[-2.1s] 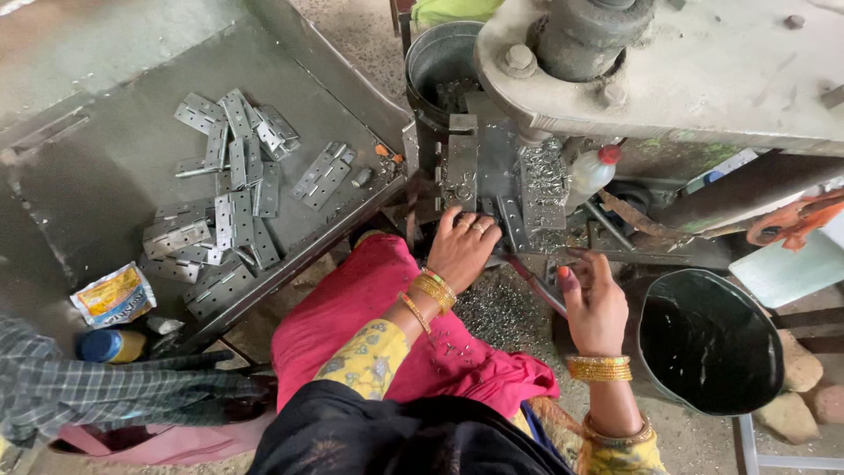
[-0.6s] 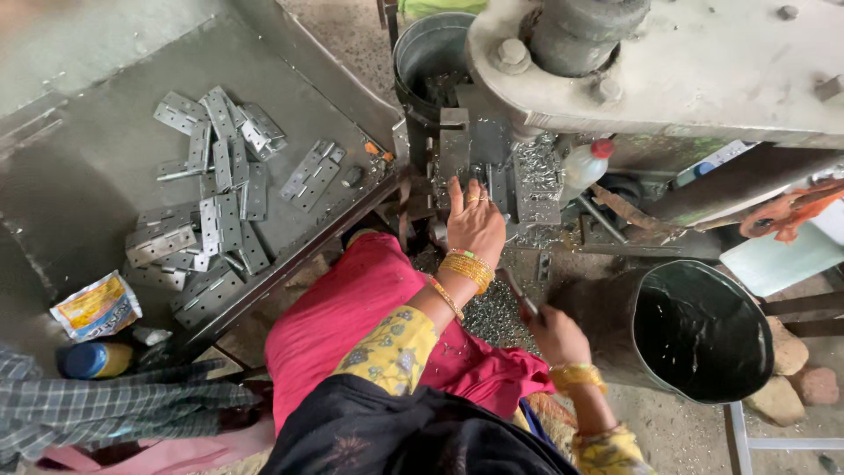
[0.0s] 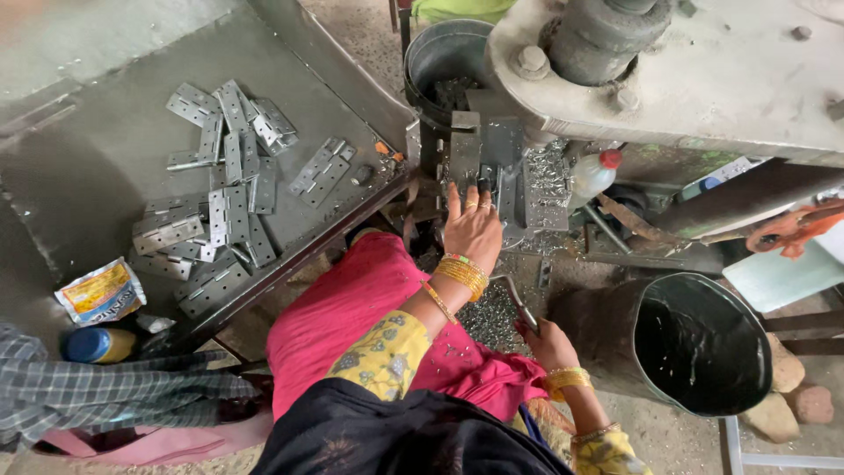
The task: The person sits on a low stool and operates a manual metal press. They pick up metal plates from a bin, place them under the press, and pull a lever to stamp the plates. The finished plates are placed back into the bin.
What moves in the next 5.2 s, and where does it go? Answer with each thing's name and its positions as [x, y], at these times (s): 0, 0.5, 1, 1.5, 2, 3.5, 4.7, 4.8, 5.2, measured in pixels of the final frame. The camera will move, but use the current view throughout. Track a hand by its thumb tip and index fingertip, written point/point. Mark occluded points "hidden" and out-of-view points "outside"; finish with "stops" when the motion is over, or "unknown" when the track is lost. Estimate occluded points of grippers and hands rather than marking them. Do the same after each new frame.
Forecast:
red metal crank lever: [522, 309] [522, 305] [523, 296] [538, 297] [525, 275] [519, 315] [532, 301] [534, 298] [538, 287]
steel hinge with holes: [498, 194] [496, 165] [496, 153] [493, 145] [493, 145] [493, 145] hidden hidden hidden
steel hinge with holes: [322, 172] [322, 172] [322, 172] [322, 172] [317, 153] [494, 178] [489, 199] [494, 232] [494, 183]
left hand: [490, 217]/[487, 205] [483, 212]/[481, 212] [486, 195]/[485, 187] [423, 185]/[420, 171] [318, 177]/[308, 173] [496, 203]/[490, 190] [484, 241]/[479, 214] [481, 254]/[483, 242] [510, 214]/[506, 217]
right hand: [518, 325]/[521, 322] [527, 327]/[535, 326] [534, 320]/[546, 322] [559, 313]/[574, 306] [552, 277]/[559, 270] [516, 327]/[531, 333] [558, 291]/[567, 284] [558, 279]/[567, 276] [565, 277]/[570, 270]

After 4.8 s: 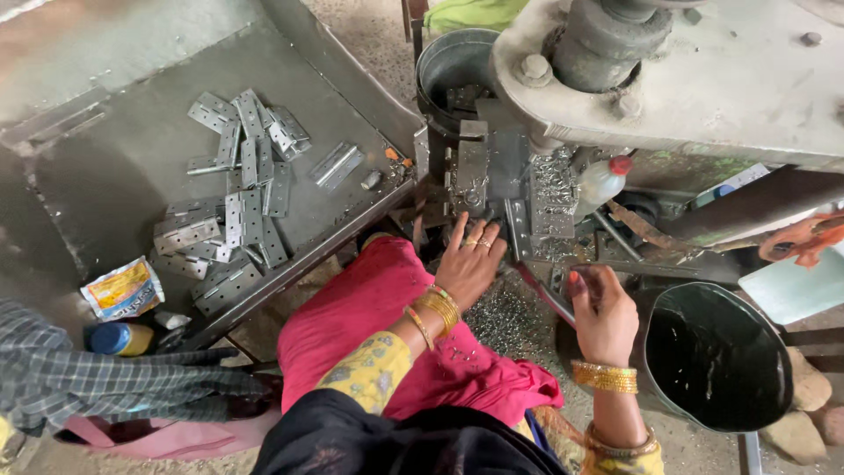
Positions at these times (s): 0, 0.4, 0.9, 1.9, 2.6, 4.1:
red metal crank lever: [547, 296] [552, 285] [542, 282] [533, 305] [527, 311] [545, 292]
steel hinge with holes: [509, 228] [512, 181] [510, 195] [500, 166] [490, 145] [503, 142]
steel hinge with holes: [338, 166] [338, 166] [338, 166] [338, 166] [338, 166] [512, 220]
left hand: [495, 251]/[498, 239] [526, 212]/[522, 214] [504, 229]/[500, 218] [499, 207]/[497, 209] [506, 190]/[502, 184] [508, 250]/[505, 229]
right hand: [573, 278]/[582, 275] [580, 276]/[586, 269] [562, 290]/[568, 277] [537, 323]/[545, 325] [522, 325]/[536, 329] [561, 302]/[569, 291]

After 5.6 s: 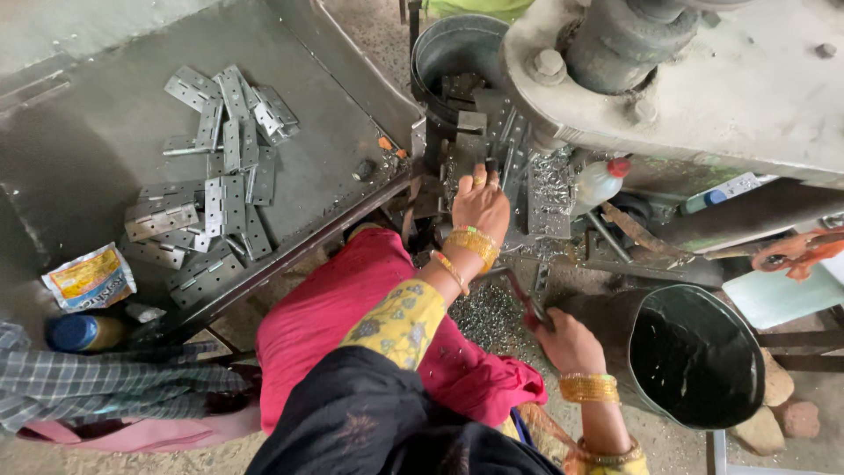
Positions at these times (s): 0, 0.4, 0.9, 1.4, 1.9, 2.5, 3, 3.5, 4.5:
red metal crank lever: [526, 301] [528, 309] [532, 298] [531, 301] [525, 299] [515, 308] [515, 316] [523, 314] [542, 287]
steel hinge with holes: [502, 178] [509, 156] [511, 193] [500, 191] [502, 201] [499, 176] [503, 159] [511, 150] [511, 142]
left hand: [490, 209]/[488, 203] [494, 201]/[493, 193] [501, 218]/[499, 200] [513, 216]/[509, 217] [493, 212]/[490, 204] [492, 213]/[487, 211] [493, 204]/[489, 185] [503, 198]/[499, 182] [316, 183]/[307, 182]
right hand: [532, 327]/[544, 326] [529, 332]/[542, 337] [554, 315]/[563, 304] [546, 327]/[562, 308] [537, 315]/[553, 315] [532, 314]/[531, 337] [520, 319]/[528, 338] [528, 318]/[526, 344] [579, 279]/[580, 278]

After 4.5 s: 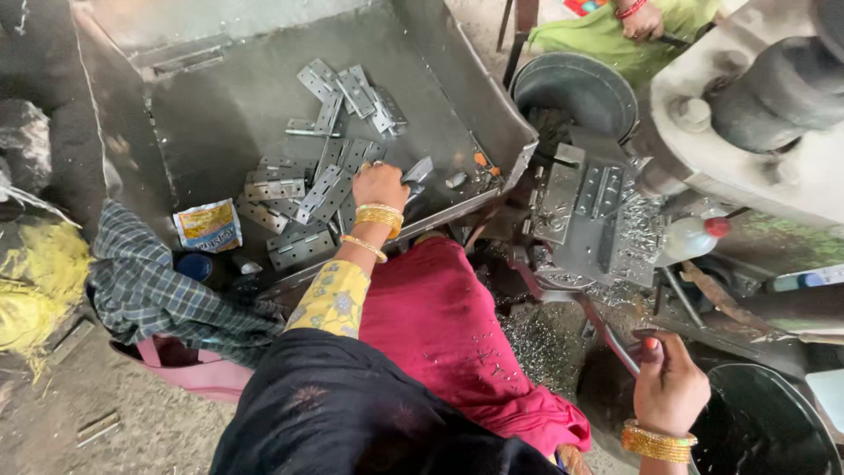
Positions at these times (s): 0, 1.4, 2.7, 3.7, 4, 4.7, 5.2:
red metal crank lever: [609, 338] [652, 341] [580, 354] [583, 361] [588, 346] [576, 366] [577, 355]
steel hinge with holes: [411, 175] [558, 290] [585, 232] [591, 240] [585, 238] [592, 240] [594, 218]
left hand: [403, 188]/[395, 185] [543, 274]/[547, 256] [580, 260]/[569, 252] [576, 274]/[565, 267] [579, 273]/[567, 267] [580, 271]/[570, 266] [575, 252]/[570, 253]
right hand: [651, 340]/[652, 339] [562, 321]/[560, 292] [574, 370]/[588, 379] [576, 378]/[588, 385] [583, 376]/[597, 386] [562, 380]/[572, 389] [577, 376]/[580, 377]

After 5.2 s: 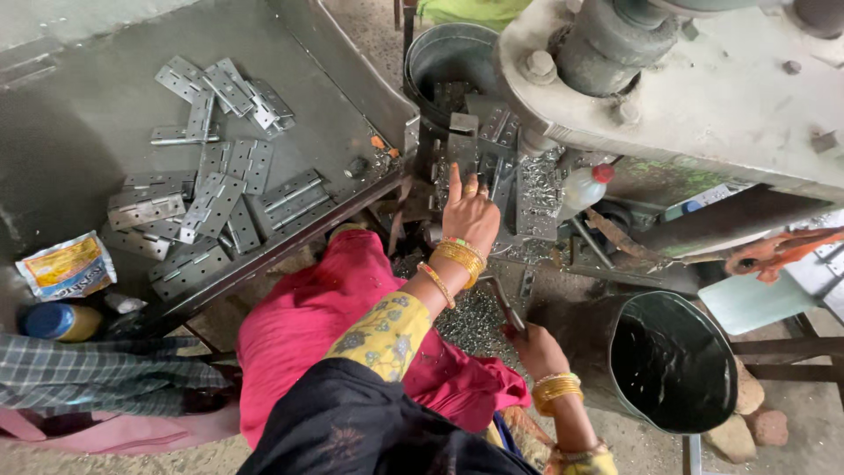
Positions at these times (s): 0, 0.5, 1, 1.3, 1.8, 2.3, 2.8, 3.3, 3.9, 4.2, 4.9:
red metal crank lever: [509, 310] [516, 306] [518, 309] [530, 310] [514, 288] [519, 310] [515, 302] [512, 321] [516, 313] [512, 306] [516, 302]
steel hinge with holes: [497, 177] [502, 160] [489, 215] [513, 186] [486, 210] [499, 199] [500, 173] [500, 171] [502, 164] [501, 150] [498, 146]
steel hinge with holes: [293, 194] [293, 194] [293, 194] [293, 194] [293, 194] [293, 194] [293, 194] [293, 194] [293, 194] [293, 194] [275, 193]
left hand: [486, 213]/[483, 215] [483, 200]/[484, 191] [480, 253]/[478, 231] [521, 213]/[524, 198] [476, 236]/[475, 232] [486, 223]/[485, 218] [490, 220]/[487, 220] [490, 202]/[488, 197] [480, 213]/[481, 211] [491, 201]/[490, 192] [313, 192]/[309, 173]
right hand: [512, 330]/[516, 330] [518, 334]/[524, 339] [542, 306]/[555, 296] [545, 292]/[556, 287] [520, 303]/[535, 294] [518, 323]/[529, 328] [515, 332]/[521, 336] [508, 331]/[521, 337] [513, 333]/[525, 340] [509, 330]/[521, 341] [530, 324]/[540, 312]

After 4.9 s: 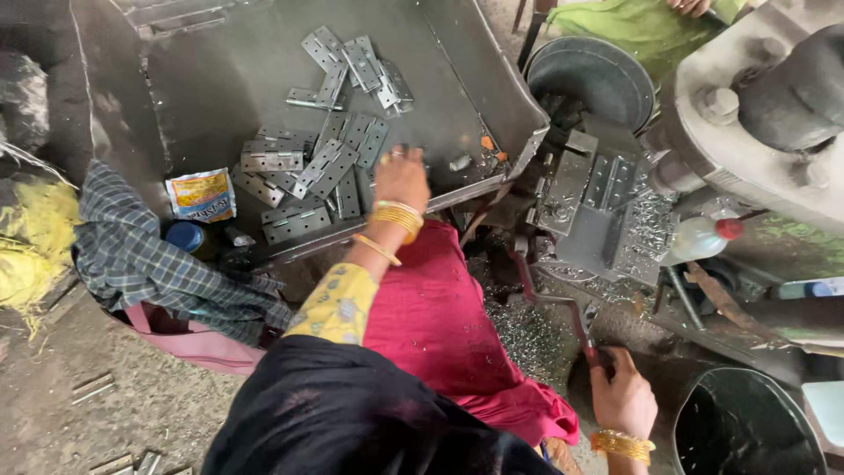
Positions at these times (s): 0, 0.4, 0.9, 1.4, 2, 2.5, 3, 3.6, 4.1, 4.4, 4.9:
red metal crank lever: [585, 338] [586, 329] [590, 333] [594, 328] [570, 349] [569, 353] [574, 353] [560, 349] [601, 342] [596, 333] [580, 338]
steel hinge with holes: [396, 172] [404, 163] [596, 208] [622, 235] [619, 222] [626, 209] [632, 203] [623, 180] [624, 278] [633, 229] [618, 232]
left hand: [414, 176]/[414, 157] [396, 158]/[403, 148] [584, 221]/[583, 216] [585, 255]/[578, 253] [576, 257]/[568, 254] [587, 240]/[581, 232] [582, 234]/[580, 223] [585, 217]/[582, 211] [567, 279]/[573, 264] [604, 252]/[599, 244] [580, 255]/[575, 251]
right hand: [594, 365]/[607, 355] [595, 354]/[609, 335] [596, 361]/[612, 341] [591, 350]/[610, 350] [562, 359]/[571, 368] [556, 361]/[563, 367] [563, 364]/[570, 375] [556, 359]/[559, 362] [626, 356]/[634, 351] [609, 357]/[626, 344] [585, 361]/[596, 359]

